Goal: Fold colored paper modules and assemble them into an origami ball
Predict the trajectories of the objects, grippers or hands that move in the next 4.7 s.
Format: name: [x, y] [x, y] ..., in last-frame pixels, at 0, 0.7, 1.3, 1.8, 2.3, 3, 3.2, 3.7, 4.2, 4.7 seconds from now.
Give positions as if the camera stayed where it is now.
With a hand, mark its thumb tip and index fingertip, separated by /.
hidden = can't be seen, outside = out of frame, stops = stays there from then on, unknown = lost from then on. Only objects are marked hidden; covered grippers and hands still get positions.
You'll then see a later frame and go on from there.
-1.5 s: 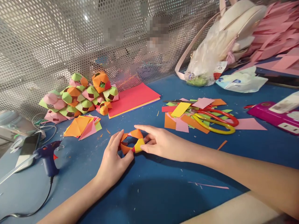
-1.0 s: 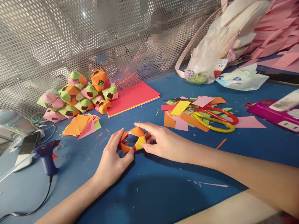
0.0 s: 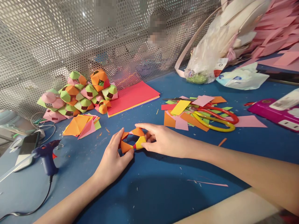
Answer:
orange and yellow origami half-ball: [133, 140] [134, 139] [133, 138] [134, 137] [133, 137] [131, 138] [130, 138] [130, 139] [129, 143] [126, 144]
left hand: [131, 149]/[125, 128] [127, 148]/[126, 128] [125, 146]/[127, 129] [127, 145]/[128, 133] [125, 147]/[126, 130] [119, 145]/[120, 129] [119, 144]/[118, 128] [121, 143]/[120, 129] unknown
right hand: [144, 145]/[134, 126] [144, 142]/[134, 124] [142, 142]/[134, 124] [142, 141]/[136, 127] [140, 142]/[134, 127] [138, 141]/[132, 124] [138, 141]/[132, 123] [137, 142]/[131, 124] [131, 146]/[130, 131] [134, 157]/[128, 128]

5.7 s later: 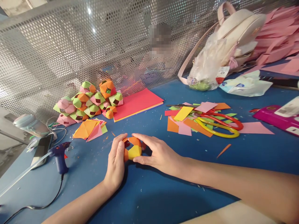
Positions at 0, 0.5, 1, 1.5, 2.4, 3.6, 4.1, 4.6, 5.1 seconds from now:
orange and yellow origami half-ball: [132, 149] [132, 149] [132, 150] [133, 143] [133, 139] [135, 135] [133, 140] [134, 139] [135, 134]
orange, green and red origami half-ball: [110, 113] [110, 113] [110, 113] [110, 113] [108, 109] [117, 145] [117, 149] [119, 150] [120, 145]
left hand: [121, 142]/[128, 137] [121, 142]/[128, 134] [119, 140]/[129, 140] [113, 131]/[119, 126] [116, 108]/[113, 105] [111, 134]/[117, 133] [112, 136]/[118, 135] [113, 136]/[119, 136] [116, 147]/[119, 131]
right hand: [134, 160]/[131, 136] [134, 158]/[133, 135] [133, 159]/[132, 137] [137, 146]/[137, 132] [138, 140]/[136, 130] [141, 136]/[139, 127] [141, 146]/[138, 131] [143, 146]/[140, 130] [143, 133]/[140, 133]

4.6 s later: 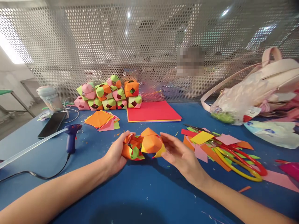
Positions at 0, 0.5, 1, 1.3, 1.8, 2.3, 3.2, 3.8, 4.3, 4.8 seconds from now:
orange and yellow origami half-ball: [152, 142] [155, 138] [152, 142] [152, 145] [155, 149] [158, 151] [165, 150] [163, 151] stops
orange, green and red origami half-ball: [133, 147] [139, 142] [139, 142] [141, 145] [144, 149] [146, 148] [147, 146] stops
left hand: [130, 132]/[135, 134] [134, 143]/[138, 129] [136, 150]/[139, 128] [138, 156]/[143, 131] [145, 163]/[146, 133] [150, 158]/[148, 134] [146, 163]/[145, 134] [148, 162]/[146, 134] [146, 161]/[148, 135] [147, 161]/[148, 135]
right hand: [162, 152]/[160, 136] [165, 140]/[160, 139] [160, 146]/[154, 135] [155, 154]/[152, 135] [154, 160]/[154, 134] [158, 164]/[158, 137] [164, 164]/[166, 135] [162, 165]/[163, 136] [163, 163]/[162, 136] [165, 160]/[163, 135]

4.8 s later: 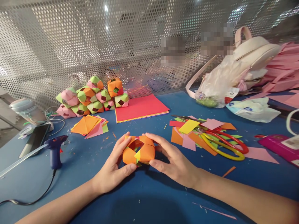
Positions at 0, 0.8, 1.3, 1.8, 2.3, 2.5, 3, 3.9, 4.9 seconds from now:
orange and yellow origami half-ball: [147, 150] [147, 149] [143, 153] [141, 155] [141, 155] [141, 157] stops
orange, green and red origami half-ball: [131, 152] [132, 152] [128, 153] [127, 154] [127, 155] [127, 155] [126, 155] [123, 156] [127, 155]
left hand: [134, 166]/[132, 138] [134, 167]/[133, 141] [132, 161]/[127, 135] [132, 162]/[129, 137] [131, 164]/[132, 141] [130, 163]/[132, 142] [127, 159]/[129, 139] [122, 144]/[127, 137] [128, 152]/[127, 139]
right hand: [151, 161]/[146, 136] [151, 158]/[145, 135] [147, 167]/[143, 138] [145, 173]/[142, 139] [145, 173]/[143, 139] [145, 174]/[143, 142] [144, 173]/[141, 146] [142, 184]/[140, 151] [140, 174]/[139, 140]

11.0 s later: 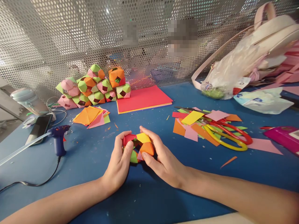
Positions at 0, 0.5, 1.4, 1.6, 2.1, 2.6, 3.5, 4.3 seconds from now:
orange and yellow origami half-ball: [146, 146] [145, 146] [143, 146] [141, 147] [140, 147] [144, 145] [142, 142] [149, 152]
orange, green and red origami half-ball: [132, 147] [132, 148] [131, 147] [128, 148] [128, 147] [130, 145] [128, 141] [133, 152]
left hand: [130, 141]/[131, 134] [130, 141]/[131, 134] [127, 140]/[129, 133] [125, 139]/[127, 130] [122, 138]/[126, 129] [138, 150]/[132, 128] [132, 141]/[127, 127] [135, 149]/[134, 133]
right hand: [145, 153]/[143, 128] [142, 155]/[143, 128] [145, 151]/[140, 128] [143, 154]/[139, 127] [141, 154]/[138, 129] [148, 140]/[142, 129] [148, 141]/[143, 124] [148, 145]/[141, 131]

